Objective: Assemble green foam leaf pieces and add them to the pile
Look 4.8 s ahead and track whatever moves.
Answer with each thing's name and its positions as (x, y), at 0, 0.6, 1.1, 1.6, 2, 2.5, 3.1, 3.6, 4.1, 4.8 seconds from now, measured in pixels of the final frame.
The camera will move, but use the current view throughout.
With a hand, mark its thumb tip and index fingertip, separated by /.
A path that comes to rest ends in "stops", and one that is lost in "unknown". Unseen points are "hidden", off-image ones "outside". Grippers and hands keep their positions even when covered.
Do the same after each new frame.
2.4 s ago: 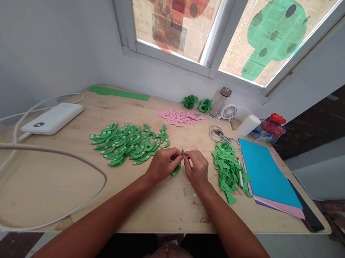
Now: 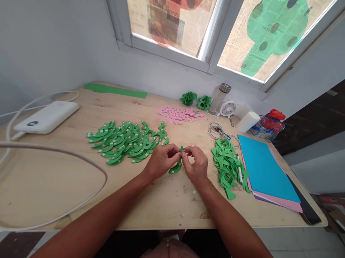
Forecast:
left hand: (181, 154)/(180, 158) (182, 155)/(180, 159) (181, 156)/(181, 159) (181, 156)/(181, 159) (182, 155)/(181, 158) (183, 154)/(180, 157) (181, 150)/(181, 152) (180, 151)/(179, 150) (180, 151)/(179, 153) (180, 151)/(177, 155)

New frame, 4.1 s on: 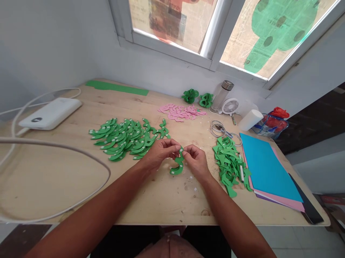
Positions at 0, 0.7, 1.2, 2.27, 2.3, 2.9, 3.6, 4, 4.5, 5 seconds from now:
green wavy foam leaf piece: (180, 161) (178, 163) (183, 157) (183, 154) (183, 154) (182, 155) (183, 154) (183, 154) (182, 155) (182, 156)

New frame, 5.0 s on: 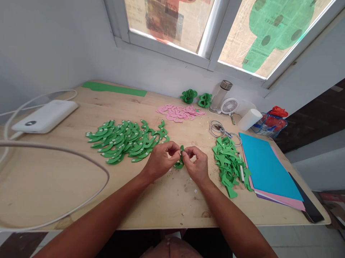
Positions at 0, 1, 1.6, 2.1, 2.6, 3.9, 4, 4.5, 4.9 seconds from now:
left hand: (179, 152)/(179, 156) (175, 148)/(174, 149) (182, 150)/(183, 153) stops

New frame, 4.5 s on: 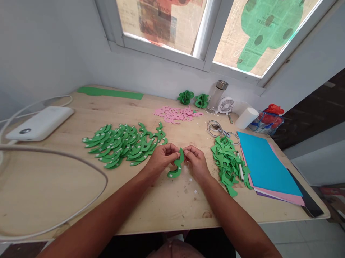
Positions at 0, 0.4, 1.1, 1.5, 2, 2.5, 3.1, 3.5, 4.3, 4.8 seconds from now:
green wavy foam leaf piece: (178, 164) (178, 164) (184, 158) (182, 154) (182, 153) (178, 148) (175, 147) (176, 147) stops
left hand: (182, 155)/(180, 155) (182, 155)/(180, 155) (183, 158)/(182, 154) (182, 154)/(179, 156) (181, 152)/(180, 154) (178, 147)/(175, 148) (178, 150)/(175, 153) (180, 151)/(177, 155) (181, 153)/(178, 158) (181, 152)/(177, 158)

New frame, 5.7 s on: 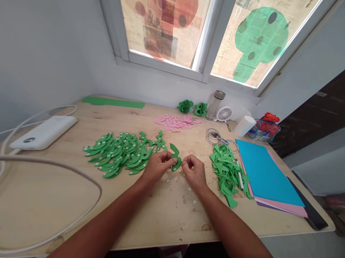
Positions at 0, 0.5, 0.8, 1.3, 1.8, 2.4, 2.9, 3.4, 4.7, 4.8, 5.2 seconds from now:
green wavy foam leaf piece: (176, 156) (173, 155) (176, 156) (181, 151) (182, 149) (183, 150) (183, 150) (184, 149) (186, 152) stops
left hand: (178, 160)/(174, 164) (176, 158)/(171, 160) (178, 160)/(175, 162) (180, 162)/(180, 162) (180, 161)/(181, 161) (180, 161)/(180, 159) (180, 160)/(180, 163) (178, 159)/(179, 162) (180, 161)/(180, 165) stops

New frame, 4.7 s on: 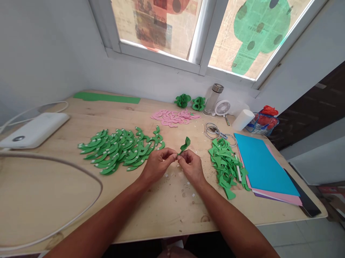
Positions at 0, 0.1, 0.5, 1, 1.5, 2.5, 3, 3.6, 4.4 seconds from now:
green wavy foam leaf piece: (184, 147) (184, 148) (185, 148) (185, 149) (184, 148) (176, 141) (180, 145) stops
left hand: (178, 156)/(178, 160) (178, 156)/(178, 160) (178, 156)/(178, 160) (178, 156)/(178, 160) (178, 156)/(177, 160) (174, 151)/(172, 154) (176, 154)/(175, 157) (178, 159)/(181, 154) (177, 156)/(175, 156)
right hand: (179, 158)/(180, 161) (179, 158)/(180, 161) (179, 158)/(180, 161) (180, 160)/(180, 160) (179, 159)/(179, 161) (186, 154)/(186, 158) (181, 154)/(181, 159) stops

